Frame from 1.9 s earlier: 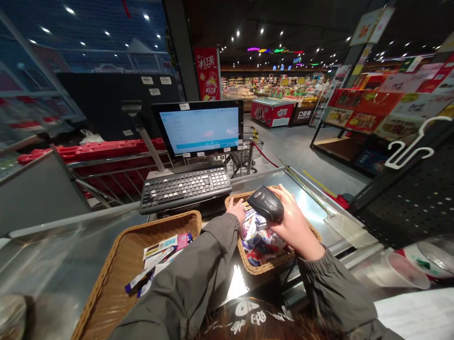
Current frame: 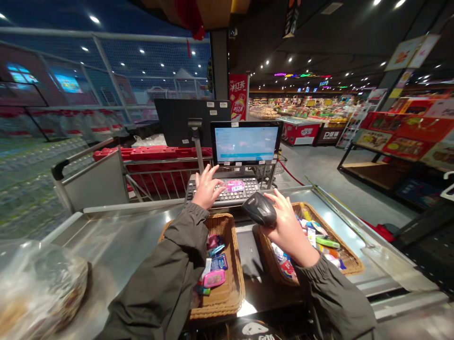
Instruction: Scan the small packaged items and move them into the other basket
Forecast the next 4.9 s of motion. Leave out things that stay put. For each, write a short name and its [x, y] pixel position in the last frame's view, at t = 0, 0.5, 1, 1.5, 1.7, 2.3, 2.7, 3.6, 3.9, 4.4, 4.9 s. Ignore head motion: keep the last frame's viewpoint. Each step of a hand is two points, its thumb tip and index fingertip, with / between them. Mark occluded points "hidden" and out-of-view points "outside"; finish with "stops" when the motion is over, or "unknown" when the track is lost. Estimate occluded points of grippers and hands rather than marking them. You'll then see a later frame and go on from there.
black handheld barcode scanner: [260, 210] [255, 214] [243, 219] [228, 224] [222, 226] [214, 231] [215, 230] [303, 194] [311, 192] [307, 186] [300, 185]
small pink candy container: [235, 186] [229, 189] [212, 198] [198, 220] [195, 229] [193, 250] [179, 283] [179, 283] [179, 283] [179, 283] hidden
left hand: [224, 186]/[223, 188] [219, 190]/[218, 191] [205, 199]/[205, 201] [191, 219]/[191, 220] [189, 227]/[188, 228] [189, 248]/[187, 248] [183, 276]/[185, 269] [267, 225]/[261, 218] [268, 224]/[268, 217] [269, 220]/[269, 216] [277, 215]/[276, 207]
right hand: [267, 225]/[259, 205] [261, 230]/[253, 212] [251, 234]/[243, 216] [234, 239]/[227, 221] [228, 241]/[221, 224] [220, 246]/[214, 230] [222, 246]/[216, 230] [300, 208]/[300, 189] [311, 205]/[310, 185] [308, 198]/[306, 180] [301, 196]/[301, 178]

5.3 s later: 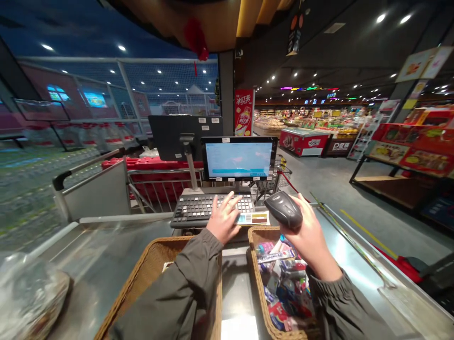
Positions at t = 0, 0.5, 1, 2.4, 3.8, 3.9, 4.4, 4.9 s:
black handheld barcode scanner: [284, 209] [256, 213] [236, 224] [227, 231] [192, 258] [190, 259] [192, 258] [253, 238]
flat white pack with gold and blue label: [253, 218] [222, 209] [211, 209] [208, 208] [173, 269] [175, 275] [174, 298] [174, 298]
left hand: [239, 225]/[240, 217] [210, 215]/[210, 207] [200, 215]/[201, 208] [197, 215]/[198, 208] [162, 274]/[167, 265] [161, 279]/[167, 270] [157, 312]/[171, 284] [211, 267]/[214, 247]
right hand: [284, 223]/[282, 203] [257, 228]/[255, 209] [238, 241]/[236, 222] [233, 251]/[228, 227] [200, 277]/[191, 257] [198, 279]/[189, 257] [201, 277]/[194, 254] [254, 259]/[251, 234]

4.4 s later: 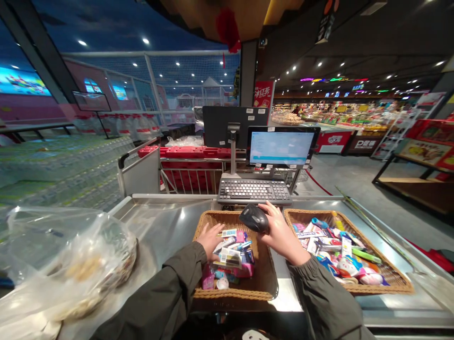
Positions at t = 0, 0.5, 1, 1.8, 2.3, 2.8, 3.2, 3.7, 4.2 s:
black handheld barcode scanner: [254, 218] [310, 205] [361, 204] [353, 194] [347, 193] [342, 192] [338, 190] [315, 189] [297, 195]
slim white printed packet: hidden hidden hidden [317, 222] [307, 211] [304, 220] [303, 194] [292, 178] [286, 176]
left hand: [218, 260]/[223, 243] [262, 230]/[263, 216] [306, 233]/[302, 226] [308, 221]/[305, 224] [290, 208]/[292, 212] [287, 216]/[287, 219] [282, 194]/[282, 198] [275, 178]/[275, 183] [265, 176]/[265, 181]
right hand: [263, 232]/[254, 216] [312, 219]/[308, 202] [356, 216]/[359, 198] [351, 206]/[353, 189] [346, 203]/[347, 187] [342, 204]/[340, 188] [338, 202]/[336, 186] [318, 202]/[316, 186] [304, 208]/[298, 192]

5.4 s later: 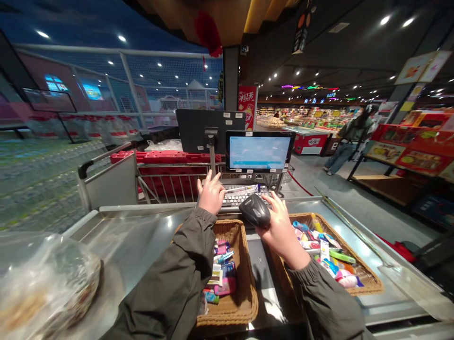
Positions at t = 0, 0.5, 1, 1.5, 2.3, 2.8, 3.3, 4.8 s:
black handheld barcode scanner: [255, 211] [244, 215] [235, 221] [232, 226] [291, 222] [351, 223] [340, 212] [284, 194]
slim white printed packet: [240, 191] [225, 203] [220, 229] [217, 257] [201, 256] [201, 256] [201, 256] hidden
left hand: [223, 191]/[224, 197] [208, 201]/[208, 208] [198, 230]/[200, 236] [197, 254]/[200, 259] [267, 245]/[267, 238] [331, 270]/[325, 258] unknown
right hand: [262, 225]/[255, 207] [250, 230]/[244, 213] [240, 236]/[235, 220] [238, 241]/[232, 225] [297, 238]/[293, 220] [349, 236]/[352, 218] [340, 225]/[342, 208] [289, 208]/[284, 191]

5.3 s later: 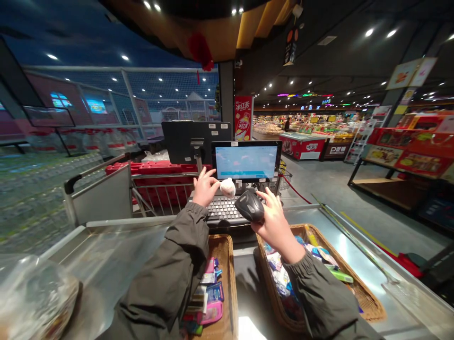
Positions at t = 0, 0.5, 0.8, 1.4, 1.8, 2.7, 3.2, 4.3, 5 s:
black handheld barcode scanner: [250, 206] [247, 211] [248, 216] [234, 228] [224, 236] [227, 246] [266, 239] [334, 225] [323, 220]
white and pink egg-shaped candy: [228, 187] [225, 188] [223, 192] [208, 215] [199, 235] [200, 295] hidden hidden hidden
left hand: [218, 183]/[219, 189] [216, 185]/[218, 191] [214, 188]/[215, 194] [199, 210]/[199, 216] [191, 227]/[191, 234] [197, 279]/[198, 285] [245, 263]/[248, 263] [318, 267]/[315, 272] [283, 242]/[287, 242]
right hand: [257, 221]/[251, 203] [255, 227]/[249, 208] [255, 233]/[248, 214] [242, 245]/[235, 224] [231, 253]/[224, 234] [234, 263]/[227, 245] [271, 258]/[266, 235] [333, 238]/[334, 220] [321, 234]/[322, 215]

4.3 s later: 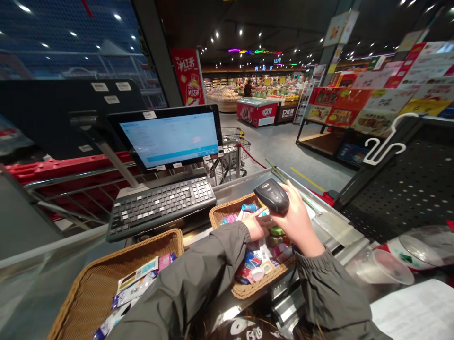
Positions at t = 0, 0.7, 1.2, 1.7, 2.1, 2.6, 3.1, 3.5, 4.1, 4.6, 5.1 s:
black handheld barcode scanner: [272, 196] [261, 195] [225, 197] [191, 209] [176, 220] [169, 228] [167, 232] [155, 244] [143, 256] [137, 268] [161, 254]
slim white and purple packet: hidden [240, 217] [201, 208] [159, 209] [140, 209] [136, 209] [128, 220] [114, 235] [117, 270] [139, 284] [139, 302]
left hand: [265, 232]/[263, 237] [231, 223]/[235, 222] [189, 217]/[185, 213] [151, 219]/[144, 218] [131, 217]/[124, 217] [128, 217]/[121, 217] [120, 228]/[113, 229] [108, 246]/[98, 248] [106, 284]/[100, 282] [128, 295]/[127, 286] [150, 274]/[146, 263]
right hand: [271, 210]/[272, 191] [260, 210]/[260, 190] [228, 214]/[226, 196] [199, 226]/[193, 205] [186, 239]/[177, 217] [180, 246]/[171, 222] [177, 252]/[169, 230] [166, 264]/[156, 242] [153, 273]/[145, 255] [150, 283]/[139, 263] [172, 270]/[162, 249]

